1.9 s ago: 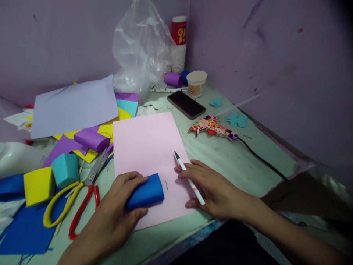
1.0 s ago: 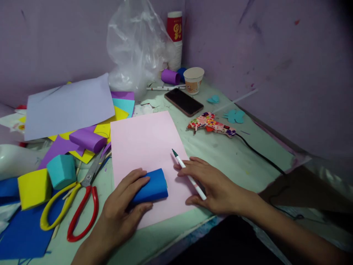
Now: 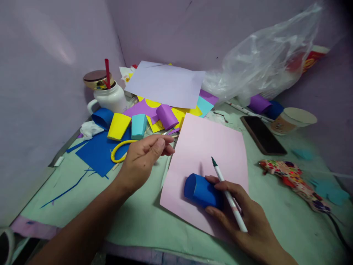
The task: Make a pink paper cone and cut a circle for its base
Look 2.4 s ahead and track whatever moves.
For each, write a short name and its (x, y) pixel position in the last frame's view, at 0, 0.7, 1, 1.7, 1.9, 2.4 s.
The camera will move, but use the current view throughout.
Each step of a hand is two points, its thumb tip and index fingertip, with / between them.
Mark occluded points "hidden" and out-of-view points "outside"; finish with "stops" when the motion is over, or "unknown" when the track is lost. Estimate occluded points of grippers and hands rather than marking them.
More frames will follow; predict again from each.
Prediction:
blue paper tube: (204, 193) (205, 192) (268, 141) (231, 103) (235, 102) (238, 105)
white marker pen: (228, 194) (227, 194) (297, 145) (232, 102) (239, 99) (223, 118)
left hand: (166, 139)/(173, 141) (181, 162)/(183, 159) (181, 163)/(179, 159) (181, 178)/(183, 169) (182, 177)/(183, 169) (185, 181)/(184, 173)
right hand: (210, 206)/(213, 187) (210, 209)/(214, 188) (254, 155)/(275, 134) (226, 109)/(229, 98) (235, 108)/(237, 97) (227, 125)/(225, 120)

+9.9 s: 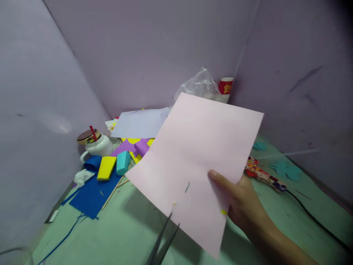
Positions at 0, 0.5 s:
pink paper sheet: (199, 162) (219, 120)
right hand: (210, 175)/(206, 169) (212, 152)/(216, 145)

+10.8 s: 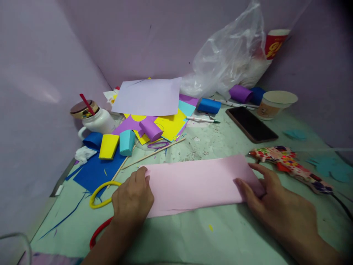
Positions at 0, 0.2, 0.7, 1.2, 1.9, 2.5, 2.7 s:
pink paper sheet: (194, 184) (193, 184) (195, 183) (195, 183) (194, 183) (186, 185) (198, 184)
red and yellow scissors: (113, 200) (113, 200) (113, 200) (113, 200) (113, 200) (128, 197) (131, 194)
left hand: (144, 175)/(143, 169) (144, 176)/(143, 170) (143, 179)/(145, 165) (139, 176)/(137, 162) (174, 201)/(172, 174) (108, 214)/(118, 194) (106, 220)/(121, 195)
right hand: (238, 180)/(251, 165) (237, 180)/(248, 166) (197, 205)/(183, 183) (176, 207)/(171, 178) (226, 184)/(222, 162) (207, 190)/(190, 157) (210, 184)/(203, 169)

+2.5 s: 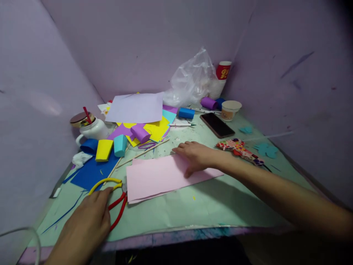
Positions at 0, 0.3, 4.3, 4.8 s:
pink paper sheet: (171, 174) (179, 172) (196, 135) (196, 134)
left hand: (107, 201)/(115, 187) (106, 208)/(117, 189) unknown
right hand: (186, 175)/(173, 152) (187, 169)/(183, 160) (195, 143)/(187, 140) (196, 142)/(189, 139)

